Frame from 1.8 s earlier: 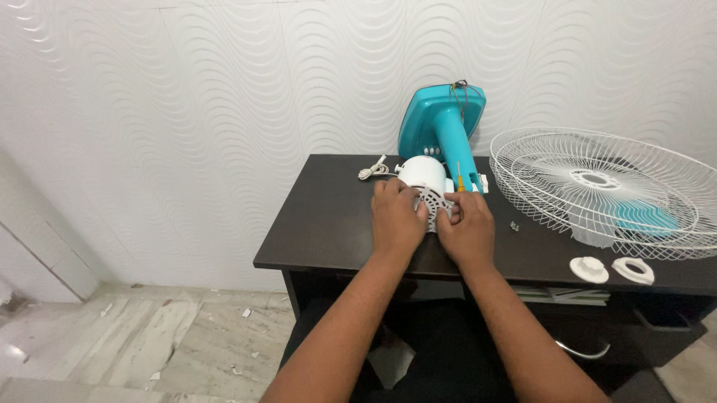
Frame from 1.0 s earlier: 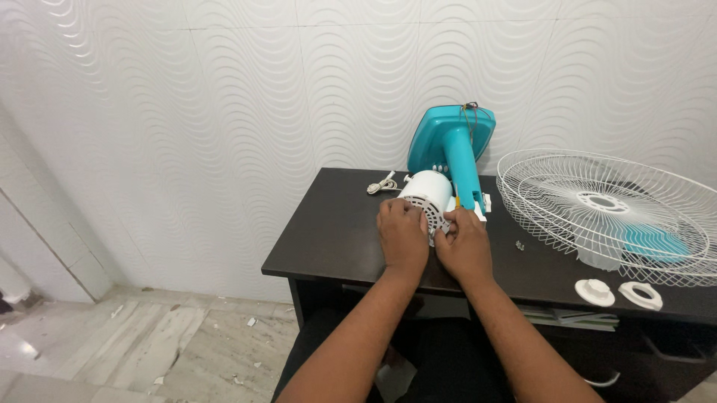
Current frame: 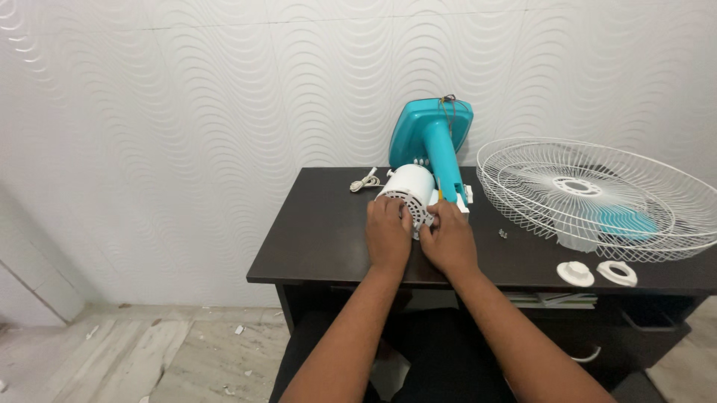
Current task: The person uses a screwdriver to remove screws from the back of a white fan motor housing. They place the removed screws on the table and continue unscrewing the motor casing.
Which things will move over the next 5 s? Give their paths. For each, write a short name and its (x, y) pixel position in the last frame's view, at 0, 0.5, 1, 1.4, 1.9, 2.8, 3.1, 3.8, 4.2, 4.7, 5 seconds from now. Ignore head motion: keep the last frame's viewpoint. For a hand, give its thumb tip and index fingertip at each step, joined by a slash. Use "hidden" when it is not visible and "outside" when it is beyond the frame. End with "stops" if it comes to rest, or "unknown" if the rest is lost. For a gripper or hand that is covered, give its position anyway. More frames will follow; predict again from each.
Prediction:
left hand: (406, 209)/(401, 205) (406, 206)/(400, 206) (405, 210)/(402, 206) (405, 209)/(400, 204) (406, 205)/(395, 197) (406, 205)/(396, 189) (404, 207)/(401, 191) (403, 210)/(401, 205) (406, 207)/(400, 209) (404, 209)/(394, 188) (405, 208)/(396, 189)

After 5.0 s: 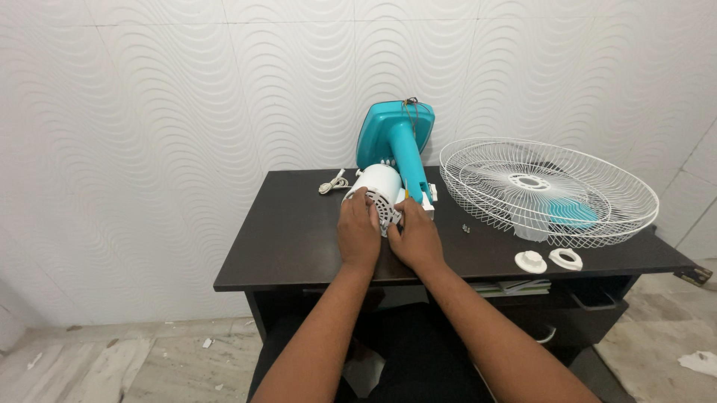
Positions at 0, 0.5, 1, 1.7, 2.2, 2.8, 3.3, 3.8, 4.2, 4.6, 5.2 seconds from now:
left hand: (374, 207)/(364, 189) (376, 209)/(367, 188) (374, 204)/(361, 188) (375, 208)/(365, 188) (375, 205)/(366, 188) (375, 208)/(365, 189) (375, 207)/(366, 191) (375, 203)/(367, 189) (375, 203)/(364, 190) (375, 207)/(367, 195) (374, 208)/(370, 203)

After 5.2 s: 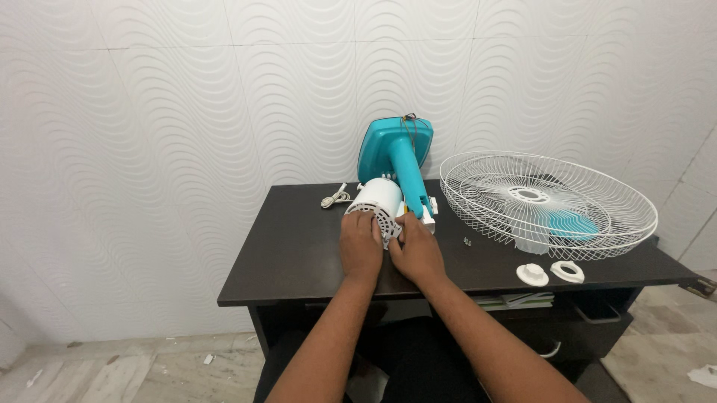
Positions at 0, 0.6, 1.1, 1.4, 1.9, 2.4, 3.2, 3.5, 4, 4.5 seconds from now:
yellow-handled screwdriver: (406, 209) (406, 209) (406, 209) (407, 210) (406, 228) (418, 207) (415, 207) stops
left hand: (376, 221)/(371, 216) (376, 220)/(370, 217) (378, 218)/(370, 219) (376, 218)/(370, 220) (378, 219)/(371, 217) (381, 222)/(380, 218) (386, 225)/(388, 222) (390, 227)/(390, 226) (390, 263)/(387, 255) (393, 289)/(399, 286)

